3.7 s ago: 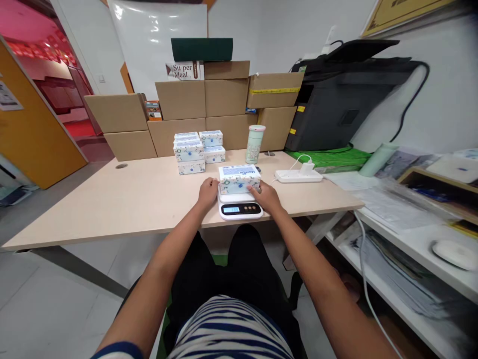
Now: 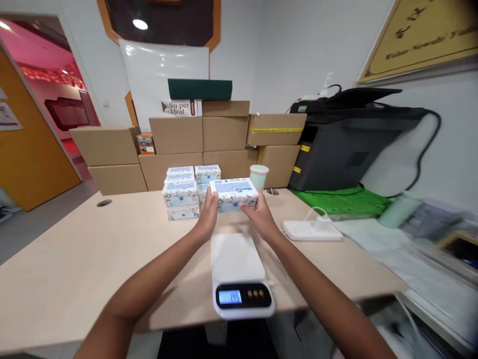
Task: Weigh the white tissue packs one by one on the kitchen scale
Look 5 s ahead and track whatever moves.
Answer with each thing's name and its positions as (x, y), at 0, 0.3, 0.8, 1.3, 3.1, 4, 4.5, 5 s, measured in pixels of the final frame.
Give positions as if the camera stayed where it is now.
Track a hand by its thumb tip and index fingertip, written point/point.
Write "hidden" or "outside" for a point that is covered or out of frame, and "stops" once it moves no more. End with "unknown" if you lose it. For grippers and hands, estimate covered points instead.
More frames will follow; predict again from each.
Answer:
white tissue pack: (234, 193) (219, 182) (209, 185) (214, 188) stops
white tissue pack: (181, 195) (181, 195) (182, 195) (182, 199) (244, 241) (246, 245) stops
left hand: (214, 192)/(216, 187) (211, 184)/(202, 176) (194, 193)/(186, 181) (166, 198)/(168, 200) (213, 231)/(220, 225) (205, 222)/(215, 221) (199, 219)/(209, 219) (196, 217)/(207, 218)
right hand: (239, 202)/(247, 186) (224, 185)/(228, 176) (215, 190)/(215, 180) (198, 202)/(200, 195) (270, 237)/(249, 218) (274, 230)/(261, 208) (258, 269)/(256, 233) (245, 215)/(230, 173)

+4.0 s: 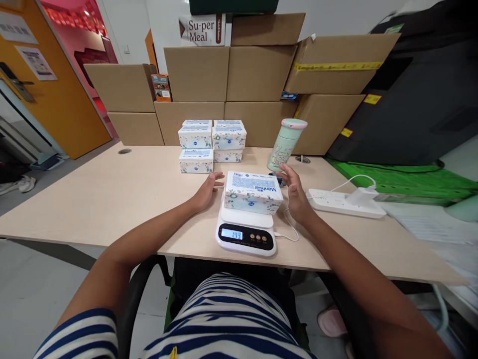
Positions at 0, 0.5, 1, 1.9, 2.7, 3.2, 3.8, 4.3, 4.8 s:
white tissue pack: (253, 192) (253, 192) (253, 192) (248, 190) (245, 181) (243, 178) (241, 175) (237, 168) (230, 165)
left hand: (212, 171)/(225, 174) (206, 167)/(218, 171) (203, 165)/(216, 170) (203, 166)/(216, 170) (217, 175)/(220, 179) (222, 188)/(226, 185) (225, 188)/(223, 191) (227, 191)/(221, 194) (226, 191)/(221, 194)
right hand: (292, 185)/(280, 163) (261, 213)/(268, 165) (257, 149)/(248, 92) (221, 203)/(229, 171) (220, 191)/(226, 162) (220, 188)/(226, 161) (220, 178)/(226, 160) (224, 180)/(219, 160) (232, 168)/(220, 158)

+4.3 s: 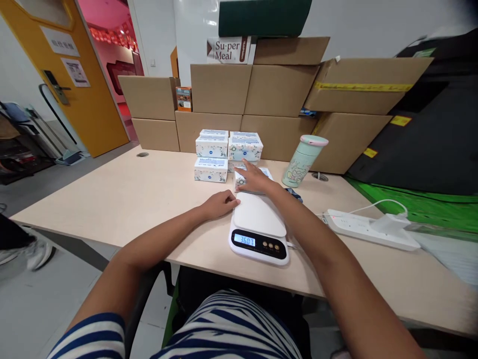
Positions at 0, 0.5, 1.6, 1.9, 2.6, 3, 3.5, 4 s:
white tissue pack: (252, 179) (245, 176) stops
white tissue pack: (211, 170) (211, 170) (209, 171) (208, 172) (185, 173) (226, 159) (263, 208) (267, 208)
left hand: (241, 202)/(234, 204) (240, 202)/(234, 204) (204, 173)/(200, 166) (194, 168)/(187, 166) (176, 169)/(165, 169) (211, 176)/(194, 151) (237, 210)/(232, 177) (248, 218)/(252, 189)
right hand: (238, 190)/(234, 169) (246, 179)/(234, 168) (224, 181)/(227, 169) (209, 182)/(223, 165) (186, 183)/(193, 163) (244, 171)/(248, 162) (290, 209)/(277, 205) (286, 210)/(282, 196)

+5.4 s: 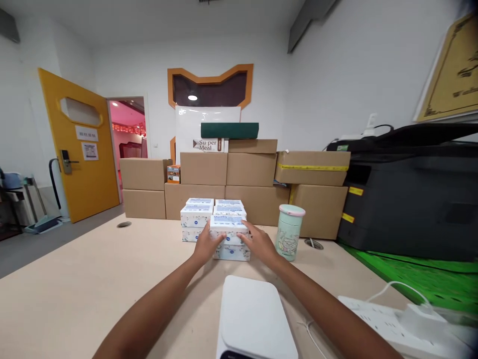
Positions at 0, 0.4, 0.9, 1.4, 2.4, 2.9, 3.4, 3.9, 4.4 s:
left hand: (224, 233)/(216, 217) (228, 233)/(219, 218) (230, 232)/(224, 191) outside/(321, 342) (285, 307)/(299, 305) (287, 305)/(302, 303) (286, 312)/(298, 304) (209, 234)/(205, 207) (200, 228)/(196, 214)
right hand: (240, 233)/(239, 221) (242, 233)/(243, 220) (271, 228)/(268, 193) (233, 335)/(222, 294) (248, 282)/(236, 289) unknown

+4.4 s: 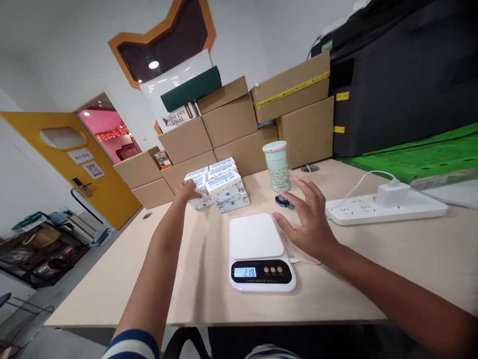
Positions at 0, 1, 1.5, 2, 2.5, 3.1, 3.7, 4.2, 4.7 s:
white tissue pack: (196, 187) (182, 211) (195, 212) (213, 214) (242, 216) (255, 221) (257, 226) (260, 235) (266, 241)
white digital kitchen scale: (258, 252) (258, 252) (258, 252) (258, 252) (258, 252) (258, 252) (268, 261) (274, 278) (273, 286)
left hand: (202, 198)/(195, 188) (186, 210)/(176, 211) unknown
right hand: (276, 212)/(275, 191) (226, 208)/(216, 196) (224, 199)/(218, 187) (223, 202)/(213, 190) (271, 194)/(268, 176) (304, 185)/(278, 189) (280, 203)/(260, 208) (270, 205)/(263, 220) (269, 202)/(268, 222)

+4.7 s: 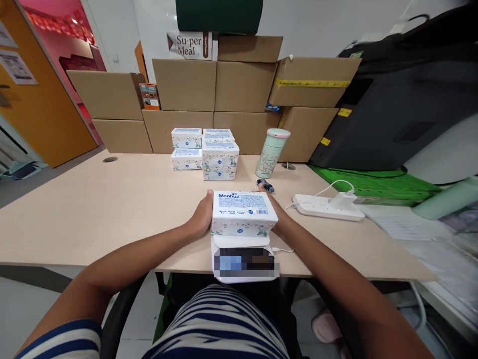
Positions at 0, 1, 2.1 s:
white tissue pack: (243, 212) (242, 221) (225, 195)
white digital kitchen scale: (243, 247) (234, 255) (234, 255)
left hand: (213, 185)/(230, 199) (192, 180)/(210, 175) (221, 204)/(221, 195)
right hand: (256, 180)/(248, 198) (265, 181)/(257, 188) (232, 196)/(229, 186)

